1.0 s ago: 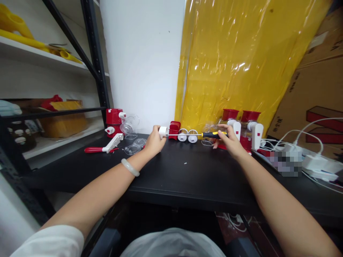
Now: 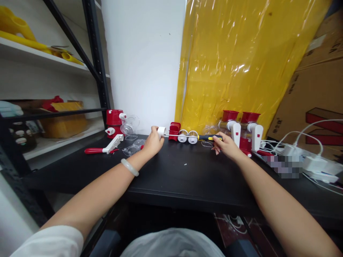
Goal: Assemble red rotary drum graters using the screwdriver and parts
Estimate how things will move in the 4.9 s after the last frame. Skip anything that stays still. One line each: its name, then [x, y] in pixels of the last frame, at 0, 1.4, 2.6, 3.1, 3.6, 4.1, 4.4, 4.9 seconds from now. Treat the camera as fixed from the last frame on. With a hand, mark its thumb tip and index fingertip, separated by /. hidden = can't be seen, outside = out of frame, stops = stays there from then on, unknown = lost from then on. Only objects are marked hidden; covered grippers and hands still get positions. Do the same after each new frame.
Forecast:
right hand: [213, 137]/[216, 141] [214, 136]/[217, 138] [214, 137]/[217, 136] [213, 139]/[217, 134] [214, 137]/[218, 131] [214, 135]/[218, 138] [214, 137]/[217, 137] [214, 138]/[216, 132]

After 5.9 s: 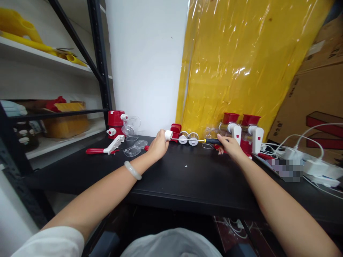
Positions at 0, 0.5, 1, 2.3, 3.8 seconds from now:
black and yellow screwdriver: [206, 141] [212, 136] [209, 145] [219, 157] [226, 159]
white crank handle with red grip: [167, 138] [164, 141] [171, 140] [164, 147] [153, 152]
clear plastic grater housing: [211, 134] [211, 134] [211, 134] [211, 134] [209, 127]
left hand: [167, 141]/[167, 136] [168, 140]/[168, 135] [176, 140]/[174, 132] [167, 148]/[166, 144] unknown
right hand: [217, 135]/[220, 147] [224, 132]/[224, 139] [216, 140]/[218, 143] [227, 164]/[225, 159] [207, 129]/[217, 120]

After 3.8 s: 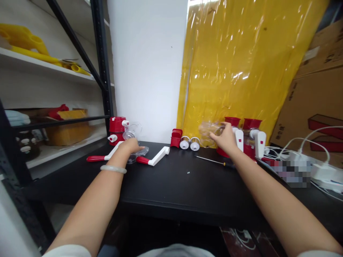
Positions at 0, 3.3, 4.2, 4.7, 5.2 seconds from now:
clear plastic grater housing: [211, 132] [192, 150] stops
small clear plastic cover: [132, 158] [132, 158] [129, 155] [185, 113] [185, 126]
right hand: [209, 134]/[219, 124] [201, 142]/[203, 135] [200, 143]/[201, 136] [187, 130]/[189, 106] [184, 137]/[181, 121]

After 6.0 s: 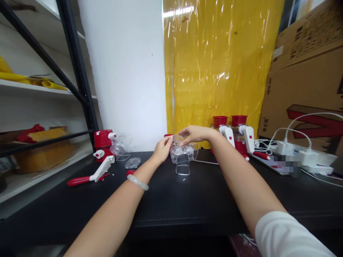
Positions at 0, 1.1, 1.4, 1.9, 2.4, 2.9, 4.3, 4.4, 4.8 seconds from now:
black and yellow screwdriver: [214, 163] [214, 163] [214, 163] [214, 163] [214, 163] [214, 163] [222, 165] stops
left hand: [173, 137]/[176, 137] [176, 142]/[180, 140] [175, 142]/[178, 140] [175, 142]/[179, 139] [174, 141]/[178, 142] [172, 138]/[176, 134] [185, 181]/[185, 179] stops
right hand: [180, 148]/[179, 141] [180, 145]/[177, 143] [180, 146]/[177, 143] [179, 145]/[179, 145] [183, 141]/[180, 144] [190, 125]/[185, 123] [230, 169]/[221, 163] [230, 169]/[222, 164] [229, 169]/[225, 168]

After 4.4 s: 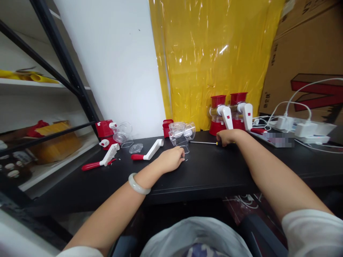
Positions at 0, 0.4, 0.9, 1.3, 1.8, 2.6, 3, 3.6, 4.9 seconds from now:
black and yellow screwdriver: [216, 143] [216, 143] [215, 143] [214, 140] [215, 136] [196, 120] [195, 121] stops
left hand: [183, 160]/[183, 158] [181, 159]/[183, 159] [180, 159]/[182, 159] [176, 159]/[177, 159] [171, 145]/[172, 143] [159, 130]/[155, 129] stops
right hand: [226, 146]/[218, 143] [224, 146]/[221, 146] [223, 146]/[220, 145] [221, 144]/[218, 142] [222, 141]/[219, 137] [206, 121]/[199, 118] [206, 122]/[199, 120] stops

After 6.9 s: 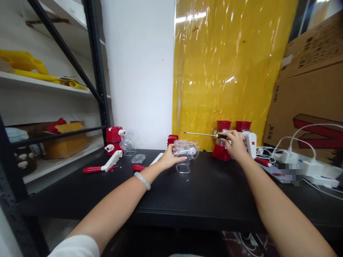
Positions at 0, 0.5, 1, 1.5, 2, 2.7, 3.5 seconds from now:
clear plastic grater housing: [185, 152] [177, 149] [177, 151] stops
left hand: [186, 158]/[178, 145] [180, 158]/[175, 141] [177, 160]/[177, 144] [177, 160]/[178, 145] [177, 161]/[178, 146] stops

